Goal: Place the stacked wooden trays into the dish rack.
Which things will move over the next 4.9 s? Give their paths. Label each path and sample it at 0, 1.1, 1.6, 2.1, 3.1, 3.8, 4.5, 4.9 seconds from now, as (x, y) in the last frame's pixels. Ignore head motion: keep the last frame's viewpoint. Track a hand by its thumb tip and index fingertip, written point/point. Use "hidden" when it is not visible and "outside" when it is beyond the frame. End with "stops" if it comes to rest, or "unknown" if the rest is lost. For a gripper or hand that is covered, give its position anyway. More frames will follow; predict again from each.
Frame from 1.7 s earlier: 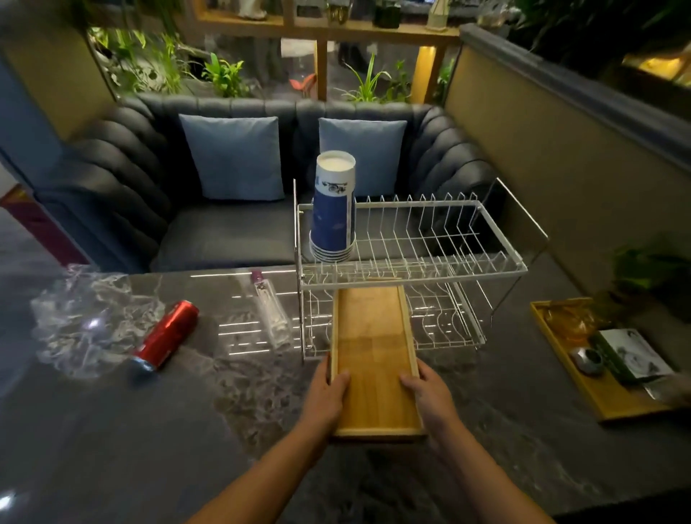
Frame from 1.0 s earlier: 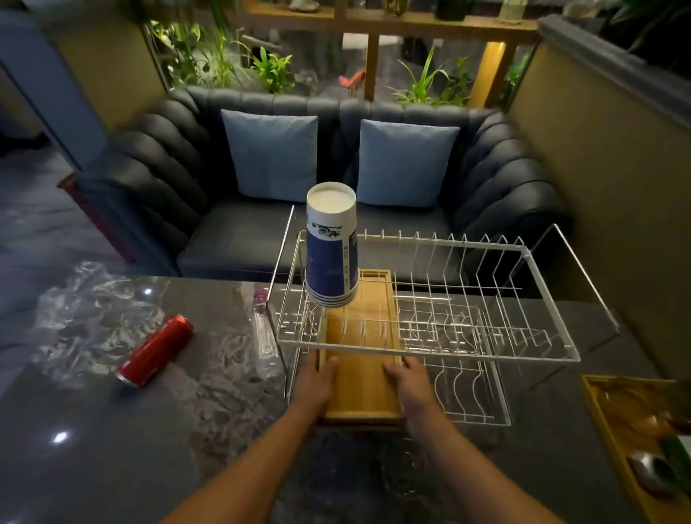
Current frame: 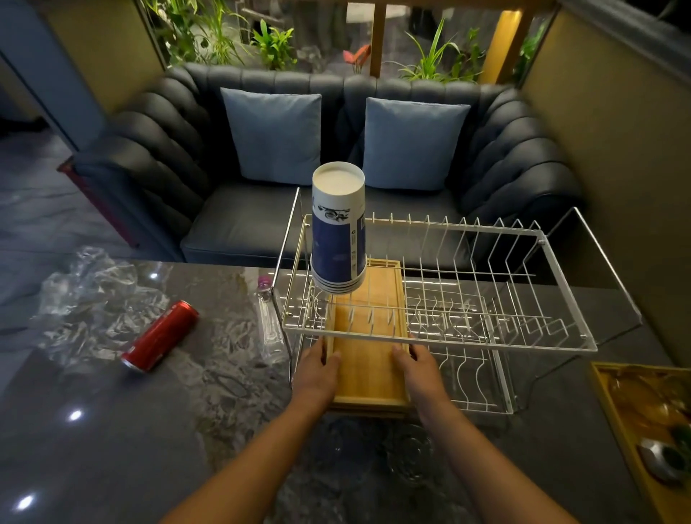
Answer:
left hand: (338, 347)/(333, 335) (356, 396)/(323, 333) (345, 415)/(322, 350) (338, 406)/(321, 347) (349, 404)/(322, 343) (357, 415)/(342, 361) (343, 408)/(325, 369) (302, 469)/(289, 429)
right hand: (394, 345)/(393, 341) (388, 365)/(405, 340) (381, 430)/(407, 343) (382, 422)/(404, 345) (383, 421)/(404, 348) (383, 414)/(392, 363) (400, 417)/(418, 369) (419, 471)/(438, 428)

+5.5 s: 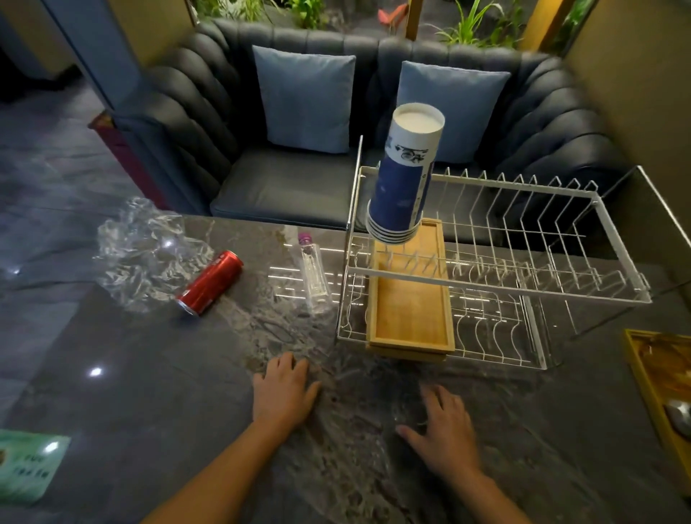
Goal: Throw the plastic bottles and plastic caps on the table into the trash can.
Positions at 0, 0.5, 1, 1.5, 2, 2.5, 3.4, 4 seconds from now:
clear plastic bottle with pink cap: (313, 273) (310, 265) (283, 291) (219, 398) outside outside outside (37, 480)
clear round plastic lid: (413, 404) (394, 399) (394, 396) (350, 399) (242, 424) (52, 507) (11, 492) (132, 458)
left hand: (319, 382)/(306, 367) (332, 279)/(299, 268) (292, 306)/(284, 299) (231, 420)/(209, 404) outside outside outside (36, 490)/(44, 475)
right hand: (396, 423)/(422, 379) (368, 410)/(402, 373) (368, 413)/(399, 373) (334, 440)/(353, 380) (216, 488)/(218, 419) outside outside (72, 479)/(97, 458)

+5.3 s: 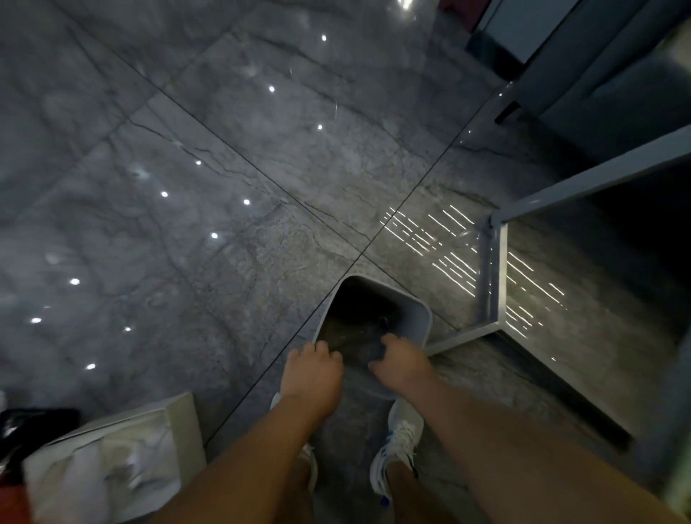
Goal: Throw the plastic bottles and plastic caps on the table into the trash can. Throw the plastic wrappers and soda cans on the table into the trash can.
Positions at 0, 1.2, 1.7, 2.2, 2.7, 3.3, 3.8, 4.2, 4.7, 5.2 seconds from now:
crumpled clear plastic wrapper: outside outside outside outside outside outside outside outside (257, 502) (319, 353)
red soda can: outside outside outside outside outside outside outside outside (450, 390) (403, 345)
left hand: (330, 377)/(329, 360) outside outside outside outside outside outside outside outside (295, 362)/(312, 329)
right hand: (371, 363)/(384, 347) outside outside outside outside outside outside outside (454, 500)/(467, 390) (386, 366)/(405, 349)

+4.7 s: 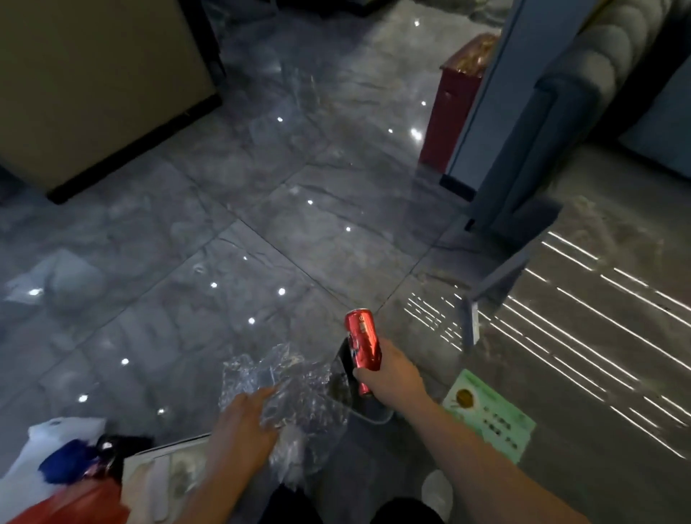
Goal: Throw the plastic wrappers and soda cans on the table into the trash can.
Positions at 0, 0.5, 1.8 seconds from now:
crumpled clear plastic wrapper: (287, 408) (325, 372) (358, 367)
red soda can: (364, 348) (376, 367) (380, 387)
left hand: (276, 432)/(275, 391) (310, 370)/(321, 353) (363, 389)/(365, 369)
right hand: (353, 370)/(367, 345) (362, 376)/(377, 370) (381, 386)/(380, 386)

